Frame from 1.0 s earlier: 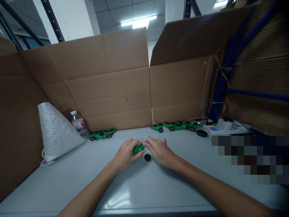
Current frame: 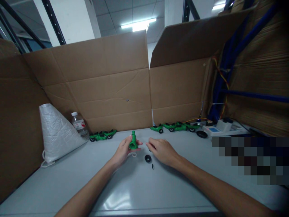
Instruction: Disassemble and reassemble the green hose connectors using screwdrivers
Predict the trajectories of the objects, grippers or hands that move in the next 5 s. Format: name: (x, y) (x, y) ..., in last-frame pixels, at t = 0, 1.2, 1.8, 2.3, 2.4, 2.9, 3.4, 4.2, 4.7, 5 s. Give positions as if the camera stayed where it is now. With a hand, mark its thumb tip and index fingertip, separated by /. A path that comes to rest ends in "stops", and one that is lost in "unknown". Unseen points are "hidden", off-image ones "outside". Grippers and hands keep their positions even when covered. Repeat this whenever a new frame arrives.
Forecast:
green Y-shaped hose connector: (133, 142) (134, 141) (136, 144) (140, 145) (138, 144) (136, 144) (134, 142) (133, 144) stops
white washer ring: (134, 155) (134, 155) (134, 155) (134, 155) (134, 155) (134, 155) (134, 155) (134, 155) (137, 154) (144, 150)
left hand: (132, 135)/(139, 142) (132, 134)/(136, 138) (143, 148)/(140, 145) (142, 149)/(141, 146) (143, 147)/(139, 144) (139, 141)/(139, 145) (139, 145)/(138, 138) (132, 147)/(133, 141) (134, 143)/(133, 143) (135, 146)/(134, 141)
right hand: (148, 144)/(151, 149) (152, 144)/(155, 145) (147, 144)/(148, 148) (147, 138)/(150, 148) (148, 139)/(153, 149) (145, 146)/(148, 150) (151, 142)/(150, 145) (143, 165)/(140, 157) (142, 164)/(136, 162) (147, 158)/(147, 157)

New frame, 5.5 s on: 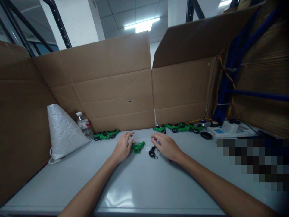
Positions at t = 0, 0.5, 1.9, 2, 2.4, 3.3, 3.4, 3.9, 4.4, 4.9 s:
small black valve knob: (154, 148) (154, 148) hidden hidden hidden (151, 144) (151, 141) (150, 139) (148, 141) (147, 142)
left hand: (133, 139)/(135, 135) (125, 133)/(126, 136) (141, 151)/(138, 145) (142, 151)/(138, 146) (137, 143)/(137, 143) (133, 142)/(131, 143) (133, 142)/(131, 144) (138, 147)/(133, 145) (138, 154)/(135, 147) (137, 146)/(135, 144)
right hand: (153, 140)/(152, 140) (162, 134)/(161, 137) (149, 157)/(148, 155) (149, 157)/(148, 155) (148, 149)/(149, 152) (153, 145)/(153, 146) (152, 142)/(153, 144) (151, 142)/(150, 141) (150, 143)/(148, 142) (148, 144)/(146, 142)

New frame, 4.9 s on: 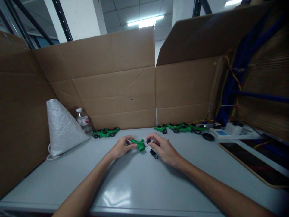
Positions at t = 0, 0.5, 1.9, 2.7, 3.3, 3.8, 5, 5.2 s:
green Y-shaped hose connector: (140, 145) (138, 138) (143, 146) (143, 146) (142, 146) (144, 143) (137, 139) (133, 138)
small black valve knob: (149, 141) (148, 141) (147, 143) (147, 143) (146, 144) (148, 144) (138, 134) (133, 133)
left hand: (138, 145)/(135, 143) (137, 137)/(136, 136) (144, 145)/(143, 143) (144, 145)/(140, 145) (144, 145)/(139, 146) (146, 150)/(147, 147) (136, 134)/(137, 134) (132, 132)/(133, 133)
right hand: (150, 143)/(147, 141) (149, 142)/(145, 139) (145, 145)/(150, 144) (148, 144)/(151, 151) (146, 143)/(150, 150) (148, 141)/(152, 150) (156, 134)/(156, 139) (156, 139)/(156, 142)

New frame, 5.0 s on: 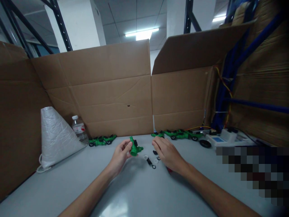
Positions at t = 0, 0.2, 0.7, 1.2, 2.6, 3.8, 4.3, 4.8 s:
green Y-shaped hose connector: (135, 148) (130, 147) (129, 148) (129, 148) (129, 149) (140, 152) (139, 154) (142, 156)
small black valve knob: (135, 143) (130, 142) (129, 143) (128, 143) (129, 143) (141, 148) (143, 151) (143, 151)
left hand: (133, 144)/(134, 143) (129, 141)/(130, 142) (128, 141)/(129, 143) (127, 141)/(129, 143) (129, 141)/(130, 143) (138, 148)/(138, 147) (140, 151)/(138, 149) (142, 155)/(136, 152)
right hand: (154, 143)/(154, 148) (154, 149)/(154, 151) (154, 154)/(149, 155) (158, 154)/(156, 158) (158, 149)/(153, 150) (144, 149)/(145, 150) stops

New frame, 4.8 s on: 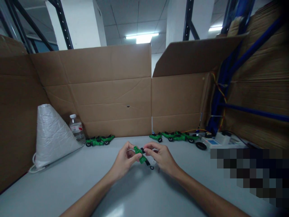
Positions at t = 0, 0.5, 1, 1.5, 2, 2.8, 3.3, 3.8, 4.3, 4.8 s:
green Y-shaped hose connector: (141, 156) (140, 157) (138, 153) (139, 154) (139, 155) (139, 156) (135, 150) (134, 150) (153, 172) (156, 177)
small black valve knob: (142, 151) (140, 153) (139, 151) (139, 153) (140, 154) (136, 149) (134, 147) (132, 146) hidden hidden
purple-handled screwdriver: (161, 163) (161, 163) (161, 163) (161, 163) (161, 163) (161, 163) (161, 163) (160, 159) (163, 154) (155, 145)
left hand: (141, 154)/(135, 152) (144, 158)/(141, 153) (142, 155)/(139, 153) (143, 156)/(139, 155) (143, 158)/(140, 156) (143, 157)/(139, 157) (136, 148)/(133, 144) (135, 148)/(132, 147) (152, 174)/(149, 172) (152, 180)/(150, 173)
right hand: (145, 149)/(143, 151) (142, 151)/(140, 153) (143, 151)/(138, 149) (142, 152)/(140, 153) (143, 152)/(141, 154) (143, 153)/(142, 156) (154, 143)/(150, 137) (158, 149)/(159, 145) (161, 142)/(160, 143) (156, 141)/(156, 140)

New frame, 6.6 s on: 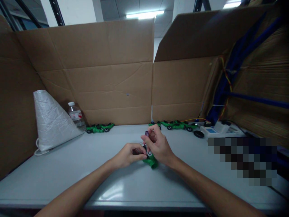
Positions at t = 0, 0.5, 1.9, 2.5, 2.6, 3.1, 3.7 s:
right hand: (143, 137)/(148, 136) (144, 136)/(147, 135) (147, 134)/(141, 136) (145, 138)/(148, 136) (146, 135)/(147, 135) (146, 136)/(145, 133) (147, 133)/(142, 134)

